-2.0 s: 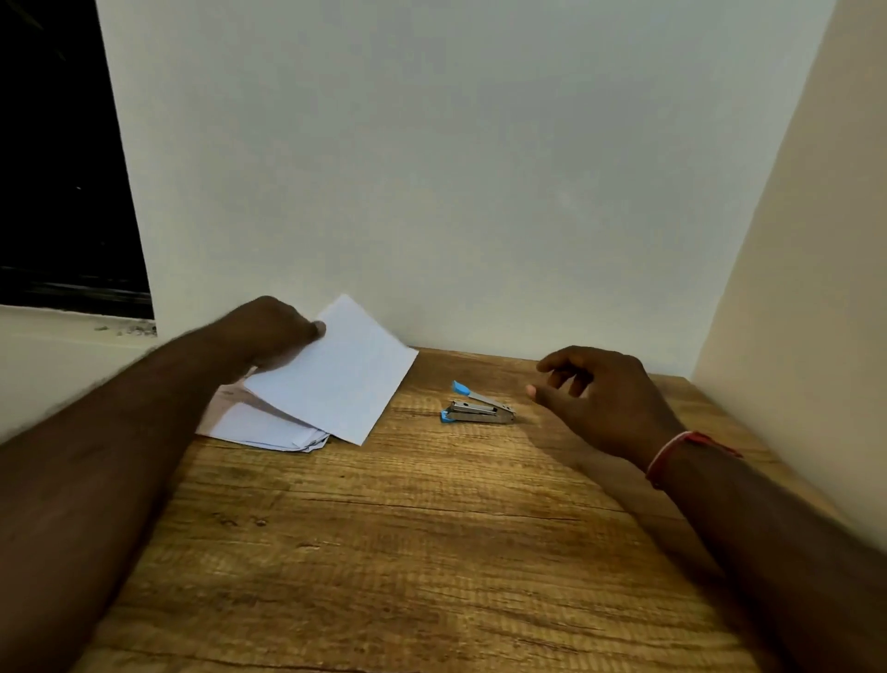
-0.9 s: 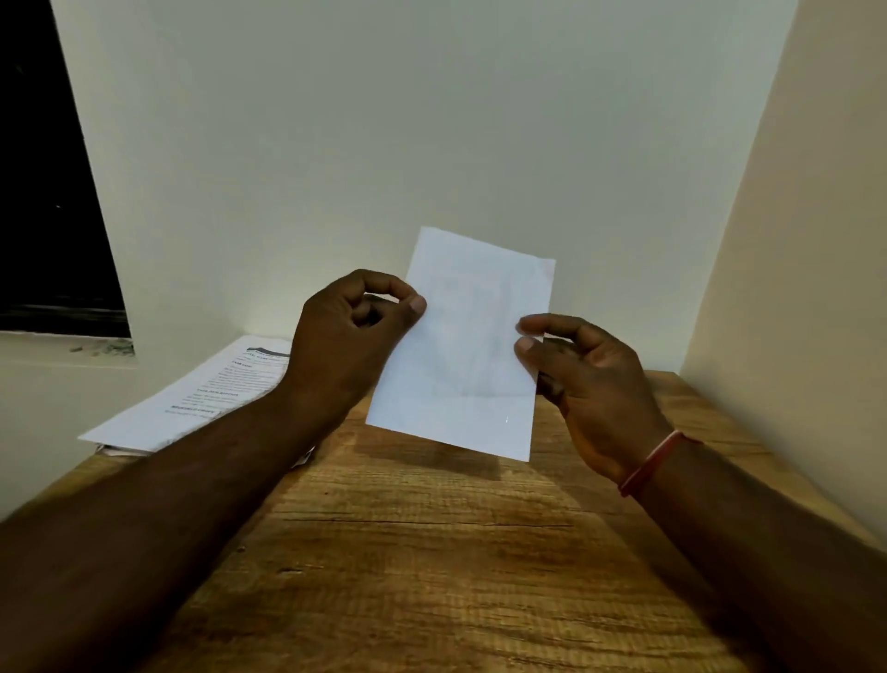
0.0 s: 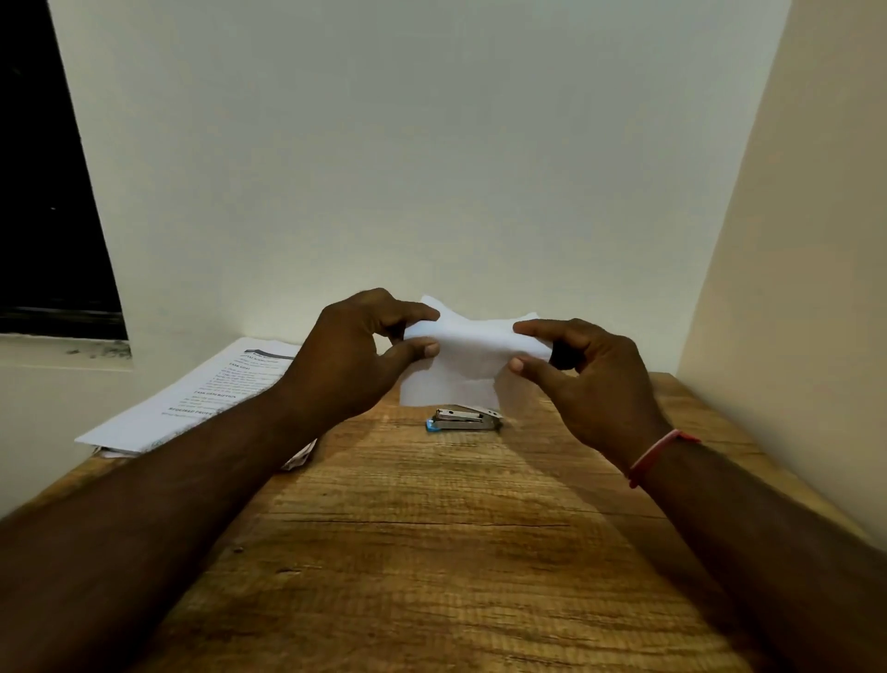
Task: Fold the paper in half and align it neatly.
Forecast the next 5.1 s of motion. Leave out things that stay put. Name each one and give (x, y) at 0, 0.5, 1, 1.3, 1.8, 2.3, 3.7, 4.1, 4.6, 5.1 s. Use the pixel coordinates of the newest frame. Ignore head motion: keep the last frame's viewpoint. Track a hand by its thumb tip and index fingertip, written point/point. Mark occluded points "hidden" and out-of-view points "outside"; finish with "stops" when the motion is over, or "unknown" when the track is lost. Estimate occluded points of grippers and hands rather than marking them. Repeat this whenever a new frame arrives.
white paper sheet: (471, 354) (473, 357) (481, 323) (488, 362) (521, 423) (524, 439) (483, 425) (448, 392) (441, 376) (447, 358)
left hand: (428, 346)/(429, 315) (436, 317)/(427, 309) (414, 304)/(403, 296) (438, 324)/(435, 290) (456, 340)/(471, 316) (465, 347)/(478, 330) (467, 334)/(471, 337) (441, 307)/(439, 311) (434, 304)/(432, 306) (439, 314)/(439, 315)
right hand: (514, 361)/(519, 326) (525, 346)/(528, 345) (531, 347)/(528, 349) (511, 349)/(519, 323) (515, 350)/(498, 333) (507, 367)/(490, 342) (506, 341)/(506, 337) (514, 338)/(520, 344) (516, 345)/(521, 346) (509, 358)/(521, 357)

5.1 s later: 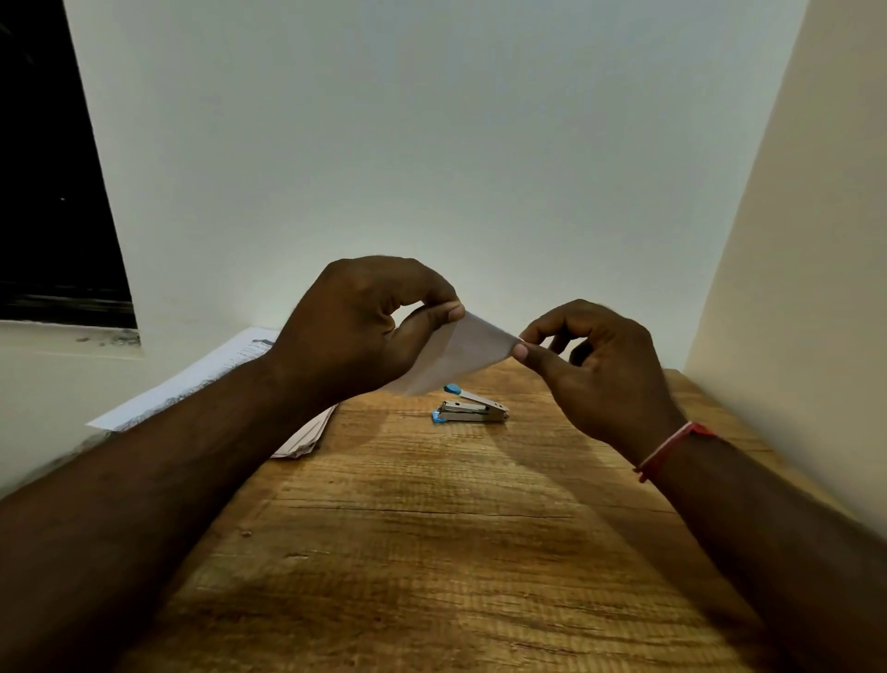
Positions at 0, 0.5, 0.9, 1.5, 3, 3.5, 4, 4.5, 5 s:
white paper sheet: (455, 350) (456, 343) (461, 340) (460, 359) (495, 484) (509, 476) (496, 525) (490, 526) (497, 535)
left hand: (447, 305)/(447, 307) (442, 298)/(442, 302) (442, 301)/(444, 303) (432, 293)/(434, 298) (455, 389)/(458, 395) (464, 371)/(465, 376) (459, 460)/(458, 449) (456, 460)/(460, 459) (474, 559)/(450, 478)
right hand: (516, 351)/(528, 351) (520, 340)/(530, 342) (525, 336)/(534, 337) (533, 334)/(534, 317) (501, 411)/(493, 413) (502, 394)/(487, 393) (485, 453)/(486, 440) (500, 461)/(501, 454) (481, 475)/(489, 466)

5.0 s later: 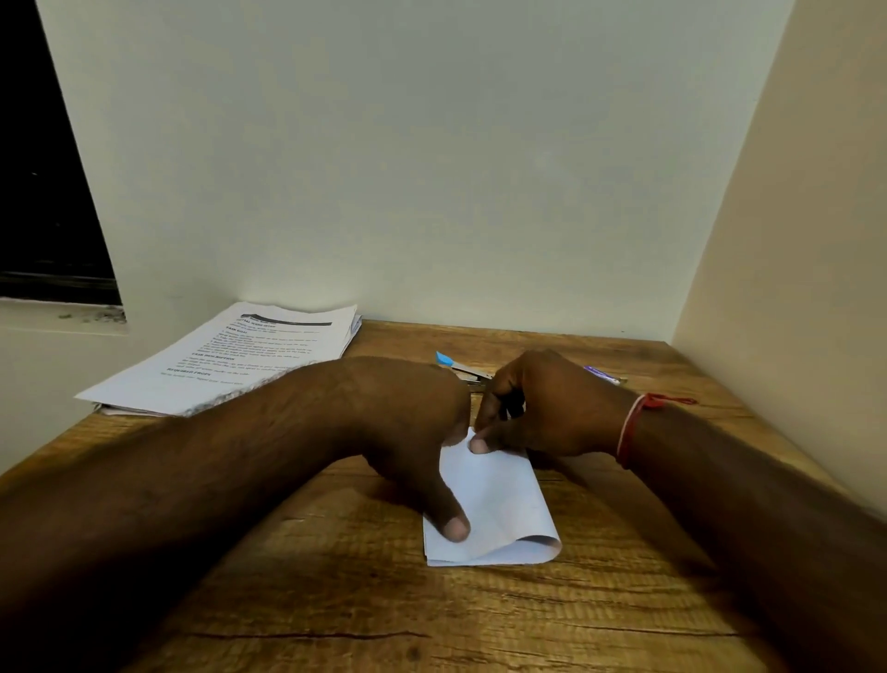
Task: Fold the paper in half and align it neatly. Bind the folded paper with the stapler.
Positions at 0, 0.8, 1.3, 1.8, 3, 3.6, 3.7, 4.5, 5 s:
white paper sheet: (489, 500) (489, 500) (491, 500) (492, 501) (484, 474) (460, 350) (452, 352) (402, 304) (420, 302)
small metal stapler with blue tips: (466, 373) (466, 373) (466, 373) (466, 373) hidden hidden hidden (454, 363) (484, 365)
left hand: (467, 521)/(444, 446) (467, 559)/(455, 446) (474, 562)/(467, 433) (466, 571)/(464, 444) (477, 386)/(467, 387) (451, 340)/(451, 333) (450, 347)/(448, 326) (386, 297)/(384, 296) (399, 303)/(400, 294)
right hand: (474, 442)/(482, 434) (519, 524)/(503, 445) (499, 442)/(528, 418) (533, 516)/(540, 456) (480, 457)/(470, 394) (497, 348)/(497, 327) (499, 329)/(488, 325) (460, 379)/(460, 378) (484, 329)/(446, 366)

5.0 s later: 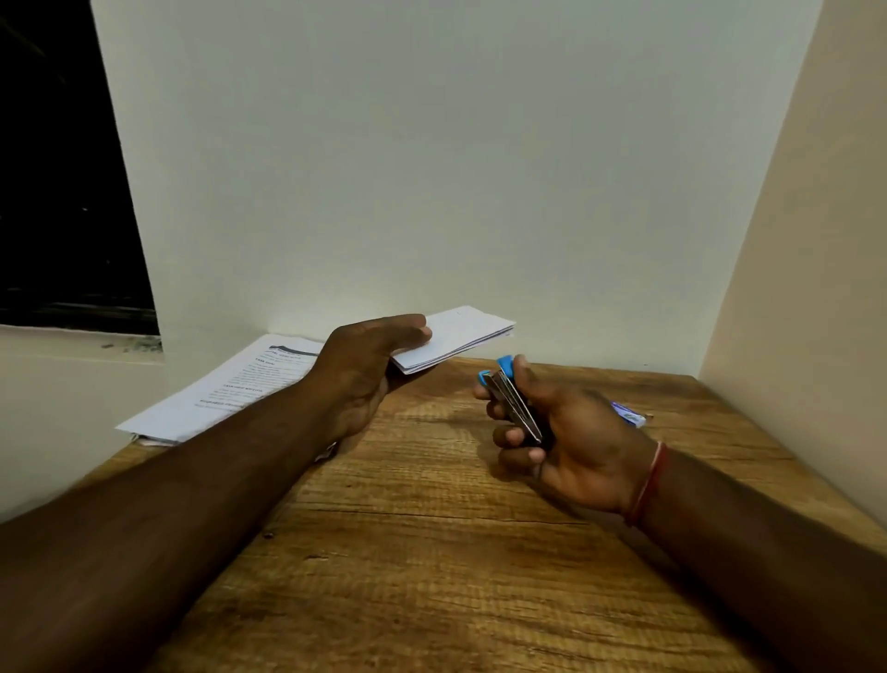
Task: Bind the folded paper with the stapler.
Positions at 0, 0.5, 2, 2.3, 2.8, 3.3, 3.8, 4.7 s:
white paper sheet: (446, 336) (462, 338) (488, 328) (491, 334) (493, 338) (482, 339) (464, 321) (479, 327)
small metal stapler with blue tips: (513, 401) (500, 411) (565, 360) (565, 363) (571, 361) (544, 374) (510, 423) (513, 442)
left hand: (426, 337)/(427, 328) (453, 346)/(443, 318) (476, 372)/(470, 300) (477, 378)/(475, 307) (474, 355)/(473, 324) (468, 352)/(465, 322) (451, 336)/(446, 305) (471, 357)/(463, 320)
right hand: (511, 364)/(473, 401) (478, 416)/(472, 394) (568, 346)/(546, 344) (566, 351)/(551, 346) (569, 353)/(560, 341) (548, 366)/(528, 360) (502, 429)/(493, 413) (515, 380)/(502, 361)

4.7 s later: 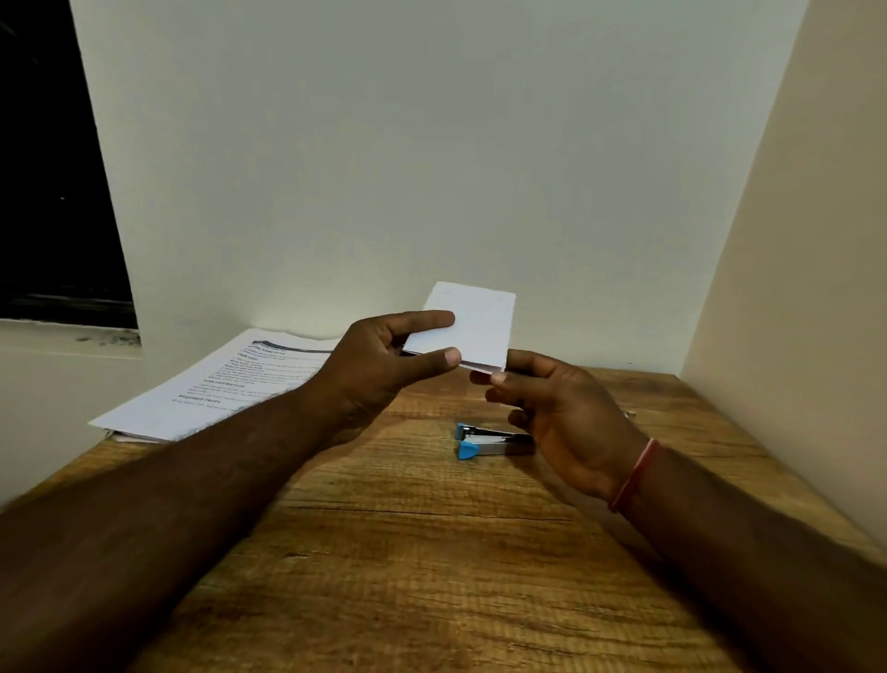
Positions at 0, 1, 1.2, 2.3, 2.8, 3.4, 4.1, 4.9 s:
white paper sheet: (464, 326) (465, 326) (470, 340) (464, 394) (466, 397) (473, 371) (477, 408) (446, 409)
left hand: (455, 356)/(449, 319) (440, 343)/(450, 335) (437, 354)/(449, 346) (472, 336)/(479, 347) (468, 337)/(474, 352) (469, 344)/(473, 337) (472, 350)/(493, 340) (469, 345)/(491, 416)
right hand: (499, 379)/(487, 360) (502, 396)/(488, 355) (510, 385)/(493, 357) (499, 354)/(489, 363) (512, 349)/(500, 365) (535, 331)/(527, 331) (511, 348)/(501, 356) (509, 357)/(506, 345)

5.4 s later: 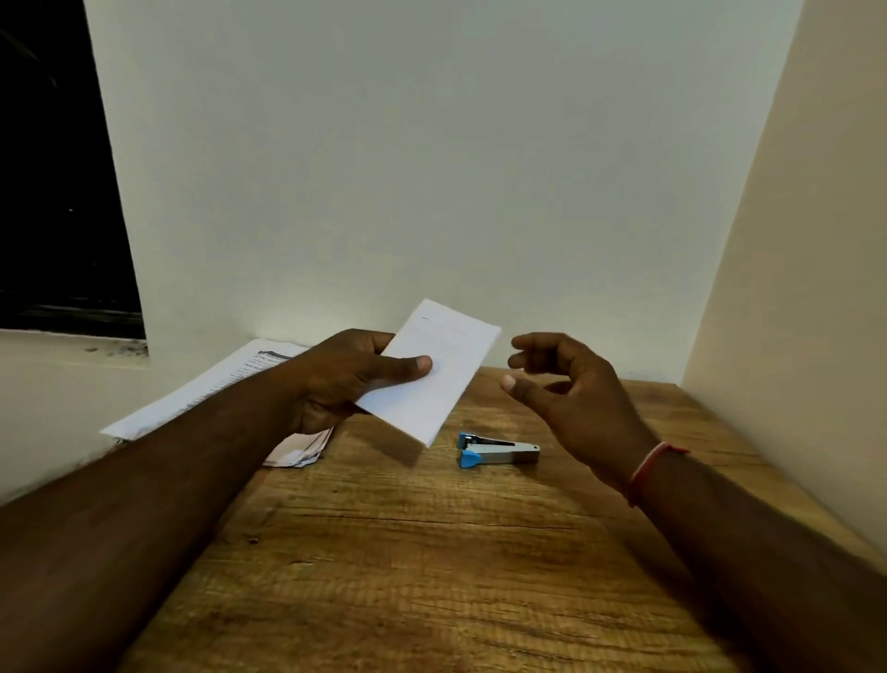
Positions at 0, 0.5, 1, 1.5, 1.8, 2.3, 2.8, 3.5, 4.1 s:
white paper sheet: (430, 370) (434, 365) (442, 359) (454, 365) (457, 365) (456, 366) (443, 358) (458, 385) (480, 358)
small metal stapler with blue tips: (498, 450) (491, 429) (498, 398) (497, 401) (499, 399) (499, 393) (491, 405) (496, 443) (496, 443)
left hand: (425, 366)/(430, 365) (431, 361)/(425, 360) (436, 357)/(428, 355) (449, 365)/(441, 360) (451, 364)/(442, 359) (450, 363)/(438, 361) (438, 352)/(425, 336) (455, 368)/(421, 328) (465, 375)/(467, 332)
right hand: (502, 384)/(513, 347) (482, 435)/(483, 428) (488, 396)/(487, 382) (488, 413)/(488, 395) (492, 413)/(493, 399) (493, 405)/(495, 399) (488, 419)/(486, 405) (486, 388)/(483, 366) (485, 387)/(498, 325)

